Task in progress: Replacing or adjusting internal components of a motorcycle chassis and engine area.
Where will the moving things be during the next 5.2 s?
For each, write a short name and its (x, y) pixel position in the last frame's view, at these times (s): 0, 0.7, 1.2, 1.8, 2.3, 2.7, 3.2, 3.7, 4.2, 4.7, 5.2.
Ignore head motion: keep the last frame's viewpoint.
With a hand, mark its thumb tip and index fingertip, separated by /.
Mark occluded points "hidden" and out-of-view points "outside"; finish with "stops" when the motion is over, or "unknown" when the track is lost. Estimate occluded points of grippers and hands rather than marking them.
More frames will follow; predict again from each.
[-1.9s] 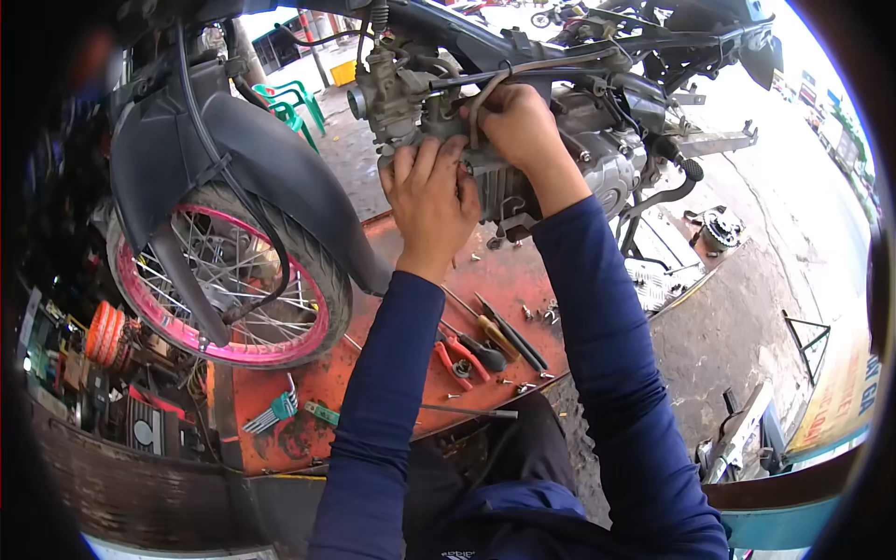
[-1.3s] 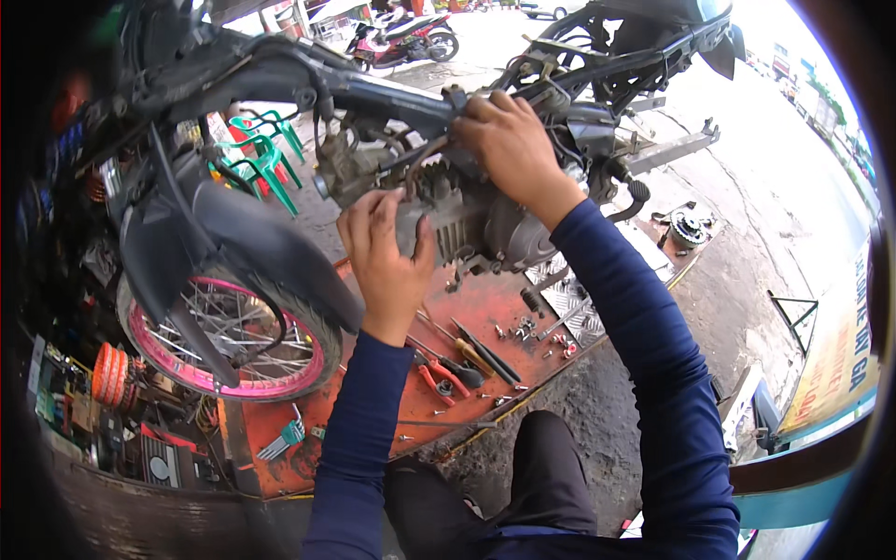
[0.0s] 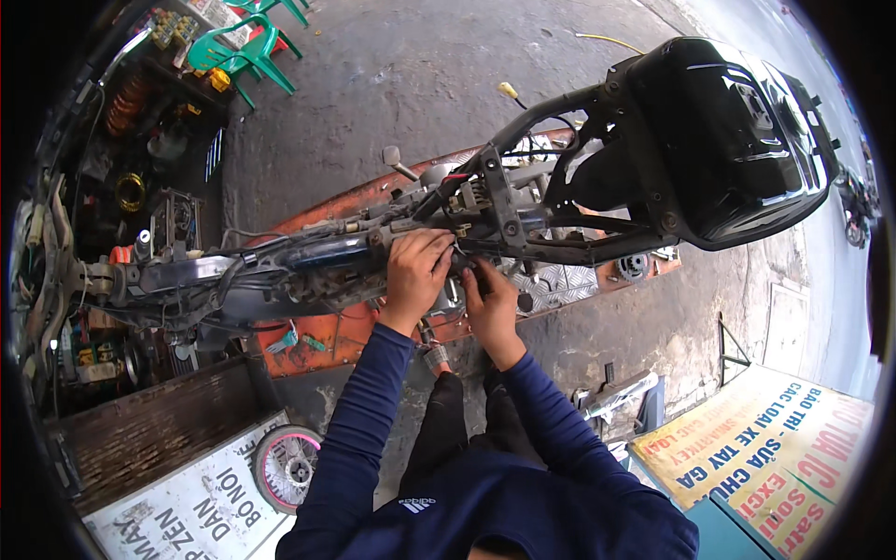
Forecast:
large black scissors: hidden hidden hidden hidden hidden hidden hidden hidden hidden (159, 322) (179, 404)
left hand: (452, 250)/(451, 237) (461, 250)/(459, 233) (468, 249)/(458, 229) (347, 452)/(355, 464) (260, 474)/(274, 484) (182, 418)/(192, 425) (143, 333)/(149, 338) (204, 350)/(208, 354) (214, 315)/(219, 318) (160, 330)/(164, 314) (171, 410)/(179, 406)
right hand: (467, 273)/(473, 259) (474, 271)/(479, 263) (480, 267)/(484, 250) (362, 362)/(375, 365) (266, 431)/(276, 433) (190, 382)/(197, 380) (150, 301)/(155, 302) (157, 270)/(159, 266) (147, 268)/(148, 267) (149, 322)/(153, 311) (171, 384)/(184, 398)

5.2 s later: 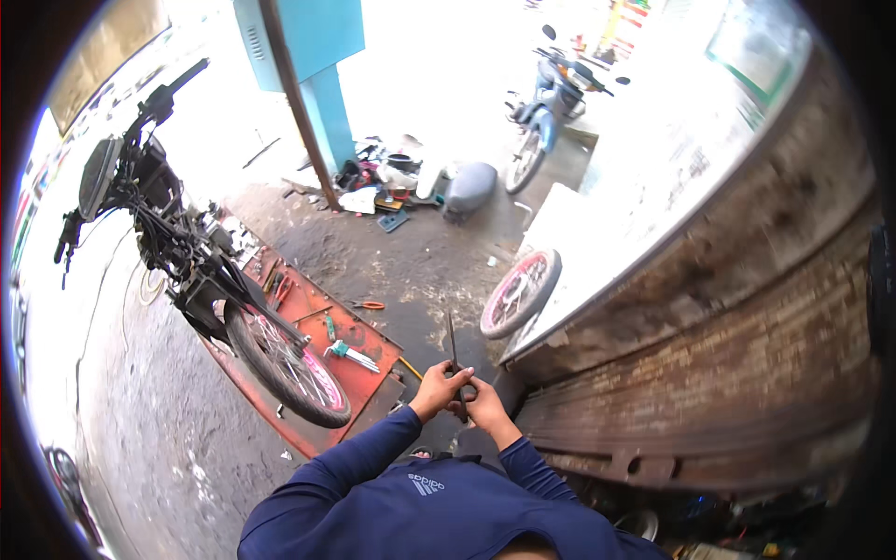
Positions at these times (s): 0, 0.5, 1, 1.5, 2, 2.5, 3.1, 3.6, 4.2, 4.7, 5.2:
large black scissors: (456, 372) (364, 133) (282, 70) (225, 115) (189, 143) (176, 137) (174, 137) (173, 114) (176, 120) (213, 173) (255, 256)
white zip tie: hidden hidden hidden hidden hidden hidden hidden (189, 231) (251, 249) hidden hidden
left hand: (470, 372)/(466, 376) (400, 253)/(410, 261) (326, 172)/(332, 179) (235, 189)/(239, 188) (205, 208)/(210, 206) (206, 212)/(210, 209) (204, 210)/(208, 207) (187, 231)/(186, 235) (256, 244)/(257, 250) (285, 231)/(292, 237) (322, 288)/(330, 309)
right hand: (449, 406)/(455, 381) (412, 279)/(408, 279) (333, 179)/(338, 186) (240, 178)/(250, 183) (203, 199)/(213, 198) (205, 202)/(214, 197) (201, 200)/(211, 197) (219, 177)/(228, 178) (230, 178)/(237, 174) (288, 233)/(289, 238) (291, 243)/(291, 249)

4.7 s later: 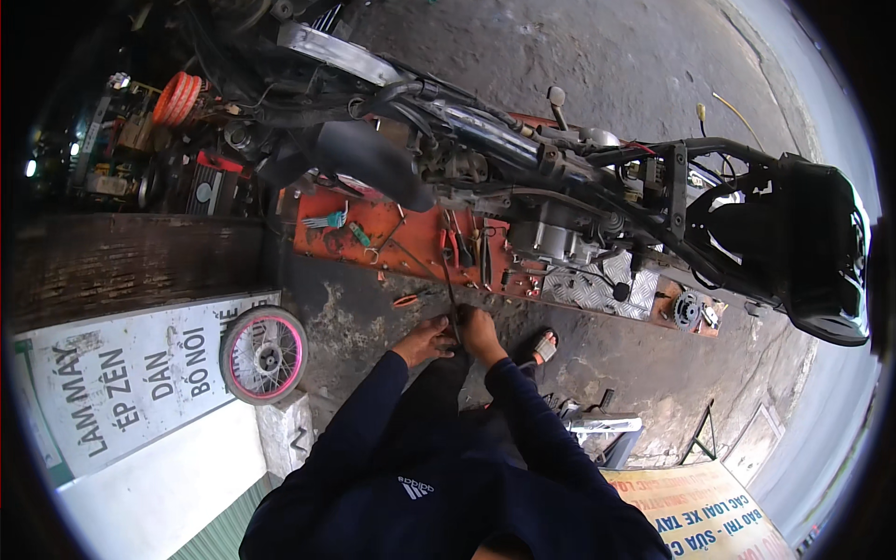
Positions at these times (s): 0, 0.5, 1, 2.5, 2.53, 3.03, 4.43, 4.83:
large black scissors: (454, 316) (412, 239) (435, 237) stops
brown rubber hose: (532, 193) (532, 193) (532, 193) (541, 204) (542, 206) (519, 219) (535, 227) (535, 227)
black rubber hose: hidden hidden hidden hidden hidden (554, 249) (497, 233) (497, 233)
left hand: (447, 317)/(452, 316) (420, 279)/(394, 258) (457, 306)/(453, 296) (508, 189)/(511, 194) (510, 189)/(513, 194) (539, 239)/(539, 242) (447, 354)/(447, 354) (459, 267)/(457, 264)
right hand: (452, 318)/(456, 312) (471, 311)/(474, 305) (549, 318)/(549, 312) (634, 242)/(626, 228) (631, 243)/(628, 228) (643, 241)/(639, 226) (559, 371)/(562, 369) (556, 300)/(562, 304)

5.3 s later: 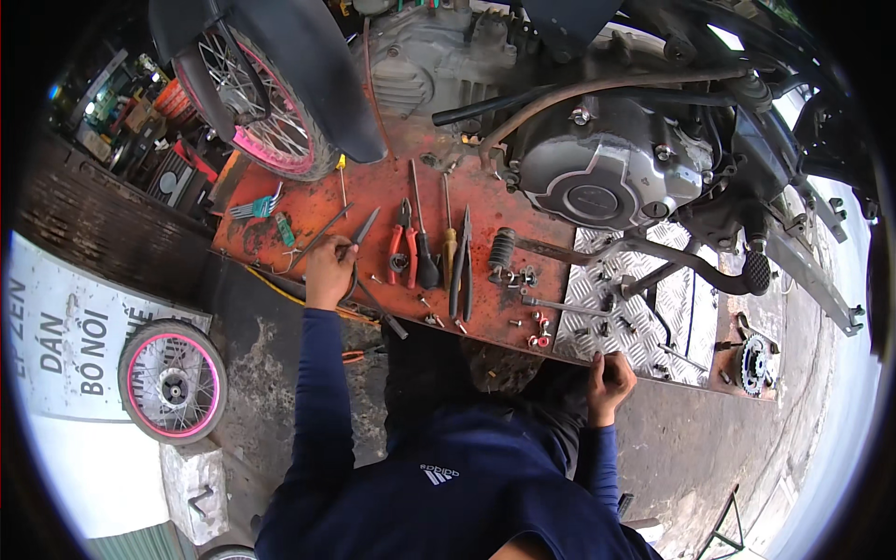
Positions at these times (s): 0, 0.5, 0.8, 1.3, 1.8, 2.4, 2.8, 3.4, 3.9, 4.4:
large black scissors: (346, 252) (320, 256) (464, 343) (554, 381) (590, 368) (627, 341) (618, 331) stops
black rubber hose: (490, 106) (490, 106) (490, 106) (490, 106) (490, 106) (481, 99) (493, 70) (517, 39) (535, 28) (536, 29)
black-handled screwdriver: (426, 263) (426, 263) (426, 263) (420, 242) (414, 221) (401, 271) stops
yellow-handled screwdriver: (449, 255) (449, 255) (449, 255) (450, 229) (426, 226) (421, 271) stops
black long-nose pliers: (462, 266) (462, 266) (462, 266) (463, 261) (436, 267) (442, 278) stops
left hand: (357, 247)/(347, 246) (340, 260)/(332, 251) (482, 365)/(480, 346) (460, 309)/(464, 271) (444, 306)/(436, 267) (450, 113)/(459, 76) (450, 65)/(469, 35) (458, 45)/(479, 5) (408, 330)/(407, 317) (436, 322)/(426, 316)
right hand: (601, 352)/(602, 365) (590, 352)/(593, 362) (481, 417)/(477, 373) (547, 416)/(546, 377) (576, 399)/(582, 365) (620, 365)/(651, 338) (620, 330)/(645, 295) (529, 53)/(539, 28) (530, 55)/(541, 29) (541, 52)/(550, 46)

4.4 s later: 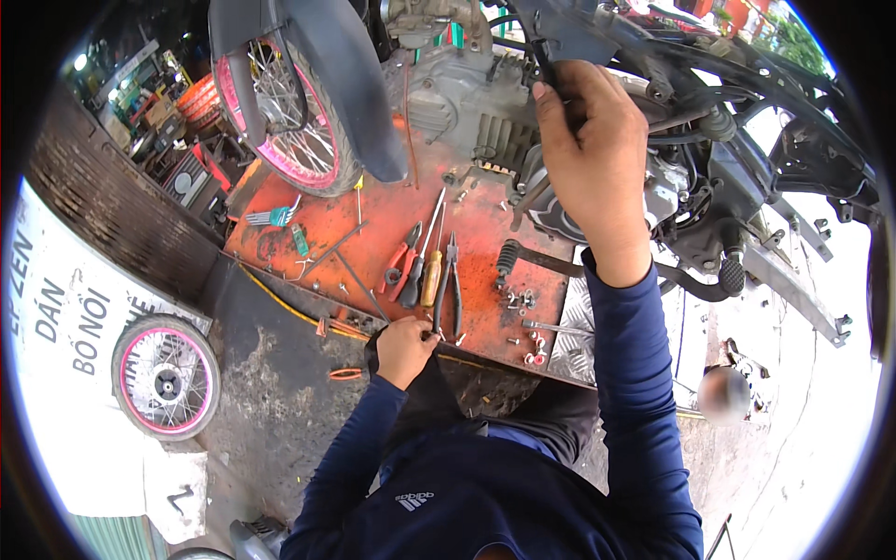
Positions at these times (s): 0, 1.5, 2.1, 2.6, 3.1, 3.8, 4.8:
large black scissors: (610, 340) (610, 340) (610, 340) (610, 340) (610, 340) (610, 340) (621, 379)
black rubber hose: (547, 73) (534, 79) (533, 73) (531, 63) (535, 59) (519, 121) (519, 121)
small metal hose clamp: (433, 335) hidden (523, 24) (528, 25) (539, 43) hidden hidden
left hand: (439, 336)/(430, 330) (447, 274)/(454, 264) (517, 33)/(512, 18) (529, 41)/(518, 16) (548, 69)/(529, 34) (454, 192)/(429, 136) (565, 326)/(607, 292)
right hand: (550, 91)/(557, 87) (547, 96)/(553, 79) (547, 95)/(547, 74) (546, 90)/(546, 65) (554, 94)/(549, 57) (641, 329)/(646, 319) (628, 407)/(642, 378)

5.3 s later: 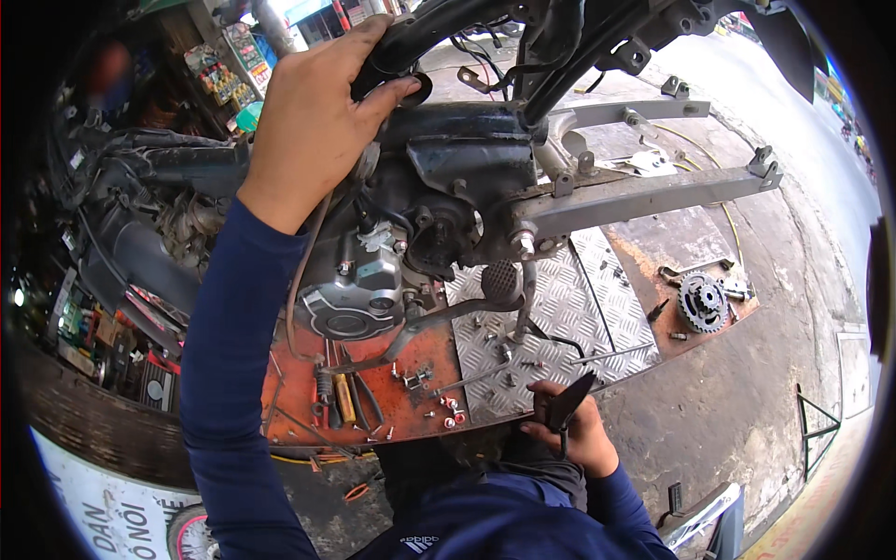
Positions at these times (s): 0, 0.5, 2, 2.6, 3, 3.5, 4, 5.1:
large black scissors: (561, 407) (536, 425) (519, 174) (542, 146) (545, 125) (531, 209) (561, 126) (562, 65)
left hand: (407, 82)/(391, 16) (385, 76)/(387, 20) (380, 81)/(380, 21) (386, 85)/(380, 22) (373, 83)/(376, 23) (408, 106)/(388, 19) (375, 86)/(381, 20) (391, 89)/(390, 26)
right hand: (527, 432)/(533, 394) (531, 470)/(512, 414) (511, 196)/(544, 238) (529, 157)/(568, 224) (526, 145)/(585, 213) (523, 252)/(565, 269) (532, 132)/(614, 208) (521, 56)/(614, 125)

